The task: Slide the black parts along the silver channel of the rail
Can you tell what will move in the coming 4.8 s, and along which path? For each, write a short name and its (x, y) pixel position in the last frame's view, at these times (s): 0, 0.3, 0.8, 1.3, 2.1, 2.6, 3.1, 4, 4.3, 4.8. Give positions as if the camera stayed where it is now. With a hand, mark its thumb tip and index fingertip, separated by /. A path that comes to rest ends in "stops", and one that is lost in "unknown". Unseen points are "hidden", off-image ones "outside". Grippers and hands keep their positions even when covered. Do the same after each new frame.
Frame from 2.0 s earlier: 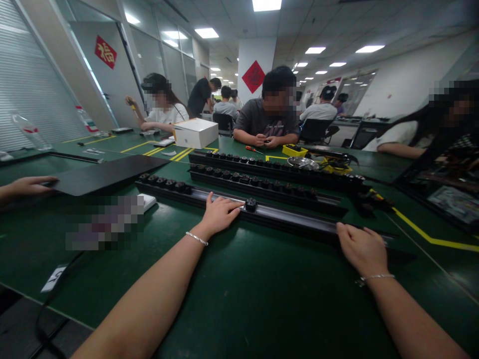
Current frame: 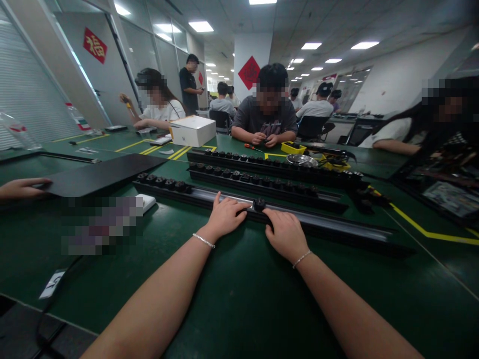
small black plastic part: (259, 204) (261, 205) (264, 206) (265, 205) (269, 208) (271, 208) (272, 208) (274, 209) stops
right hand: (269, 225)/(263, 212) (271, 226)/(265, 213) (274, 226)/(268, 214) (276, 225)/(268, 214) (279, 224)/(273, 216) (279, 223)/(275, 217) (281, 224)/(276, 217) (283, 224)/(278, 217) stops

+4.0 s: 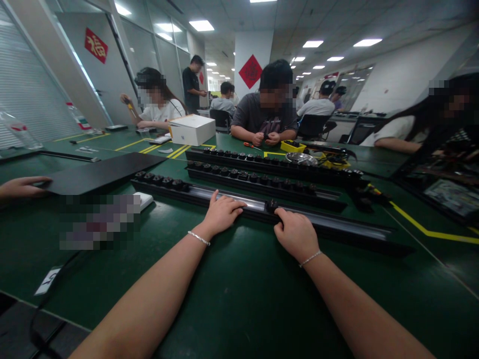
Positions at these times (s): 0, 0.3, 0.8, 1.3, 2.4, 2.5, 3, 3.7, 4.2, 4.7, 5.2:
small black plastic part: (272, 206) (274, 207) (274, 207) (276, 207) (281, 208) (281, 208) (282, 209) (288, 210) (291, 210) (293, 211) (295, 211)
right hand: (281, 222)/(275, 215) (282, 221)/(278, 215) (281, 221)/(278, 216) (280, 220)/(279, 217) (280, 209)/(282, 202) (280, 209)/(282, 203) (281, 209)/(283, 202) (285, 210)/(287, 203) (288, 211)/(290, 204) (291, 211)/(292, 204) (292, 212)/(294, 205)

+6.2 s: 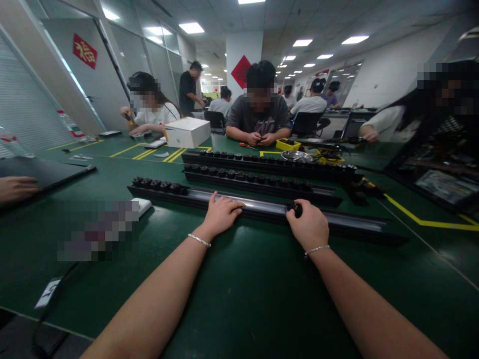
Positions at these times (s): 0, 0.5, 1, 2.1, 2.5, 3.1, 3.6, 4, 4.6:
small black plastic part: (296, 209) (299, 209) (302, 210) (308, 209) (310, 209) (313, 210) (316, 211) (318, 211) (322, 212)
right hand: (293, 210)/(295, 203) (296, 210)/(298, 204) (298, 210)/(300, 204) (302, 209)/(307, 204) (304, 209)/(309, 203) (309, 209)/(312, 204) (310, 209)/(316, 204) (311, 210)/(317, 204) (315, 210)/(321, 203)

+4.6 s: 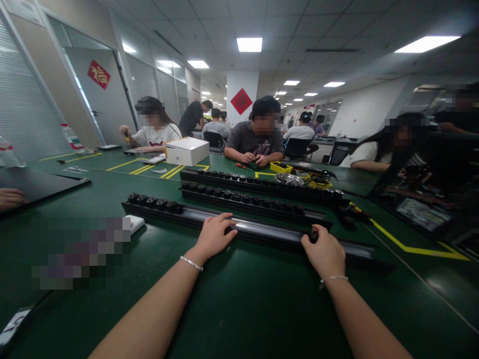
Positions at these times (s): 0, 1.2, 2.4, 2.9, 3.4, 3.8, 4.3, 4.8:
small black plastic part: (314, 235) (316, 236) (319, 235) (320, 236) (322, 236) (324, 237) (327, 237) (331, 238)
right hand: (307, 234)/(313, 227) (311, 235)/(315, 228) (315, 236)/(319, 228) (315, 236)/(319, 227) (317, 236)/(320, 227) (318, 236)/(322, 229) (322, 237)/(326, 227) (325, 238)/(328, 227)

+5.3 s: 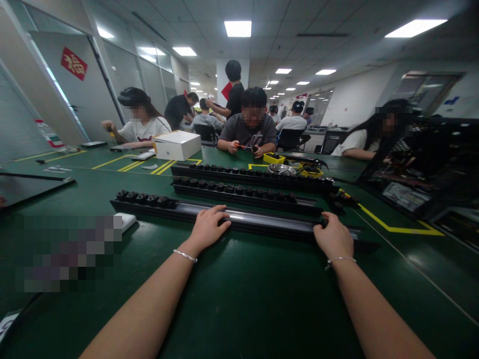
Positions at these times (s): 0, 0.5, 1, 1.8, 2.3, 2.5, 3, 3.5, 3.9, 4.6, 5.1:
small black plastic part: (324, 223) (328, 224) (332, 224) (339, 225) (343, 226) (344, 225) (345, 226) (349, 227) (353, 227) (359, 228) (364, 229)
right hand: (319, 224)/(322, 214) (322, 224)/(326, 215) (326, 224)/(332, 216) (332, 225)/(338, 217) (333, 223)/(342, 221) (332, 222)/(344, 222) (333, 223)/(345, 222) (338, 226)/(348, 222) (340, 227)/(353, 222) (347, 228)/(357, 223) (352, 228)/(360, 224)

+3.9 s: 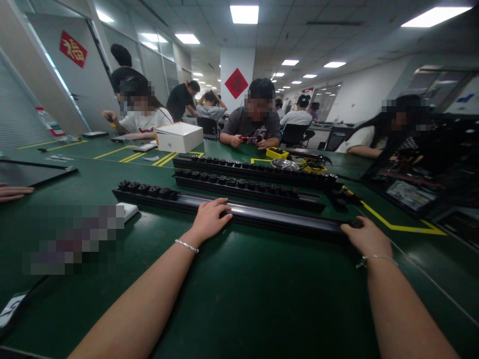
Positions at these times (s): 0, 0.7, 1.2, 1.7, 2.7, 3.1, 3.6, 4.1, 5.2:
small black plastic part: (356, 223) (362, 225) (366, 226) (368, 226) (374, 228) (379, 228) (392, 235) (372, 214) hidden
left hand: (231, 215)/(231, 211) (231, 215)/(231, 212) (230, 215)/(231, 211) (230, 214)/(230, 211) (230, 215)/(231, 211) (230, 214)/(230, 211) (230, 215)/(230, 208) (228, 215)/(228, 213) (173, 194)/(158, 185)
right hand: (342, 223)/(356, 219) (349, 224)/(359, 220) (354, 225)/(362, 220) (358, 226)/(363, 222) (364, 227)/(371, 223) (367, 228)/(373, 224) (377, 232)/(390, 229) (363, 213)/(366, 211) (363, 215)/(366, 204)

